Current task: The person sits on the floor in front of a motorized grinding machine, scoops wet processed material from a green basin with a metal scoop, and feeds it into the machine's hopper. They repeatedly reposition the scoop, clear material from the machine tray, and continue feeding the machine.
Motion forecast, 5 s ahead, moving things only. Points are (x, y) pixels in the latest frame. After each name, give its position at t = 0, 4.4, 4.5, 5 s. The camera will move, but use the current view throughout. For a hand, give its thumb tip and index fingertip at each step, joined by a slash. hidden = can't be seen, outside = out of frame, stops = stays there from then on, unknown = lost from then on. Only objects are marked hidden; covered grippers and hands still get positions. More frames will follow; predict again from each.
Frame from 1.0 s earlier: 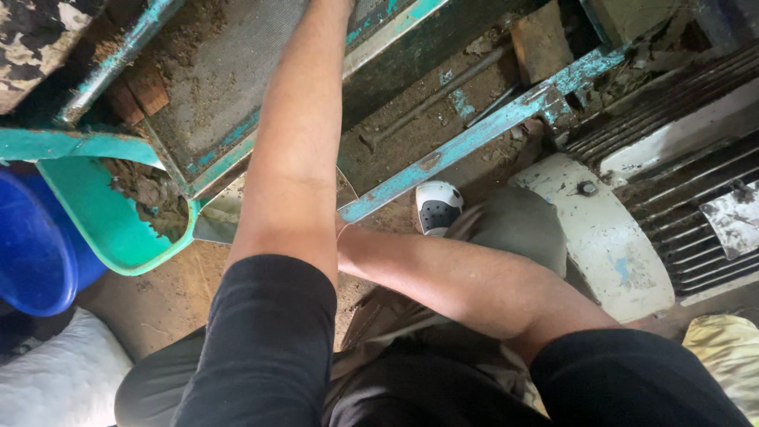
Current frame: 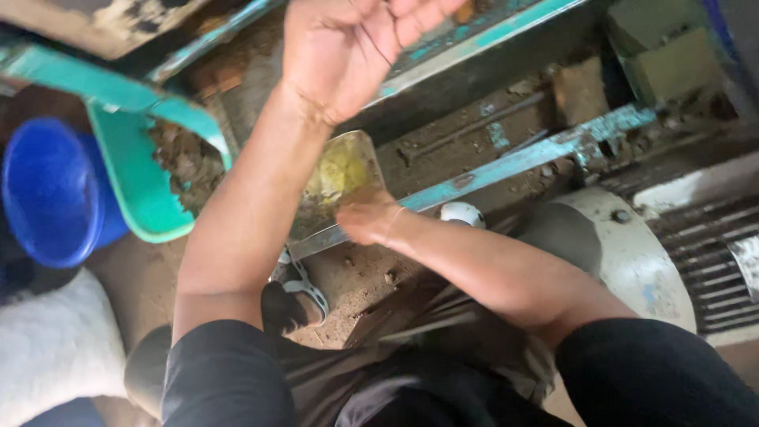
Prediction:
left hand: (349, 8)/outside (242, 239)/(240, 238) (273, 244)/(275, 233) (324, 280)/(332, 263)
right hand: (356, 228)/(358, 225) (387, 215)/(385, 180) (392, 217)/(385, 177) (379, 131)/(388, 112)

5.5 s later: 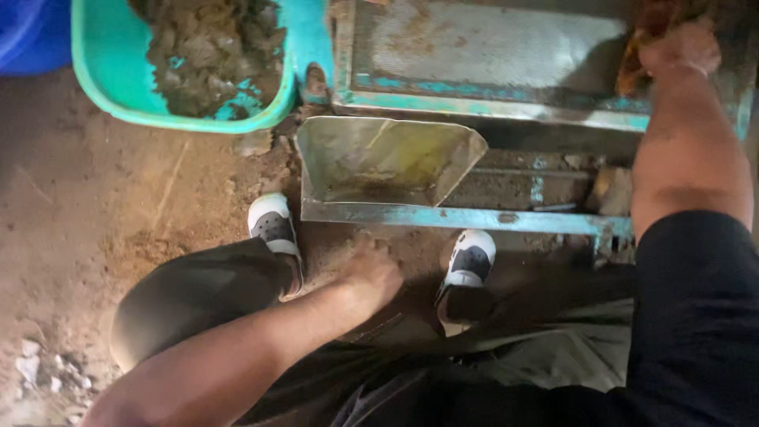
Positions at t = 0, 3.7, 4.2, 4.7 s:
left hand: (385, 284)/(384, 276) (390, 278)/(391, 271) (391, 296)/(396, 286) (388, 299)/(388, 295)

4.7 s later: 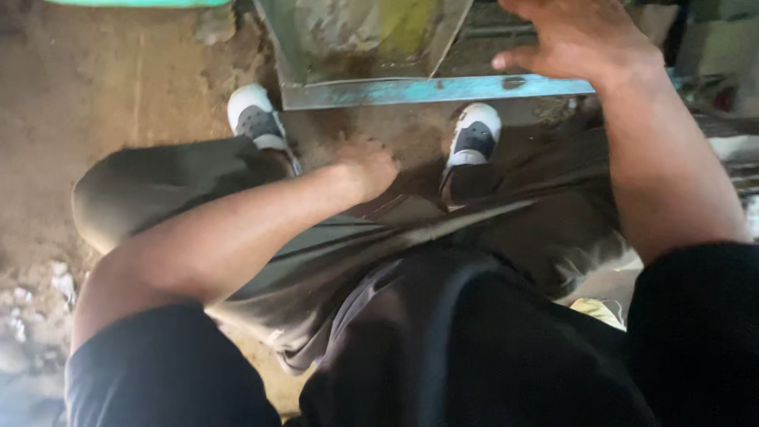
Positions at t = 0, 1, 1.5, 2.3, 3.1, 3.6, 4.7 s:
left hand: (385, 173)/(385, 171) (375, 169)/(376, 167) (381, 164)/(383, 161) (378, 160)/(384, 153) (378, 165)/(381, 158) (375, 167)/(384, 153) (377, 165)/(379, 159)

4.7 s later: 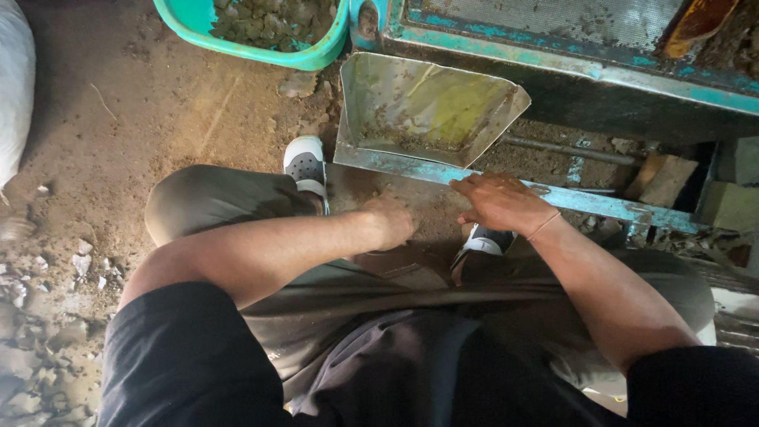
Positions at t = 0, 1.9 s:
left hand: (399, 235)/(402, 231) (412, 239)/(419, 231)

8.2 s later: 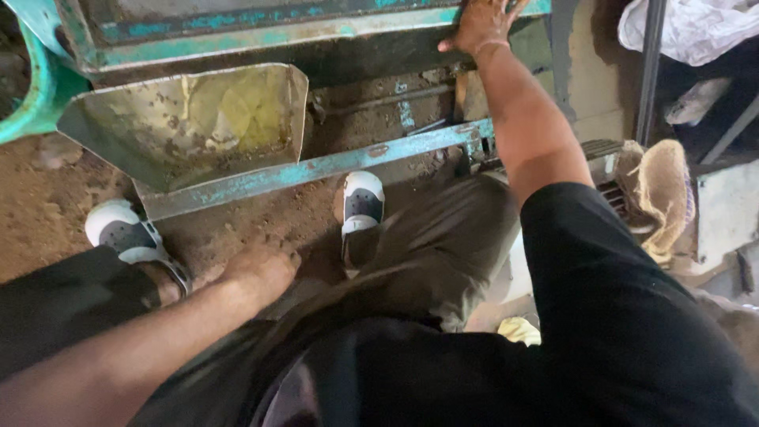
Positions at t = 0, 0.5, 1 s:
left hand: (284, 272)/(286, 263) (297, 256)/(299, 250) (279, 253)/(278, 244)

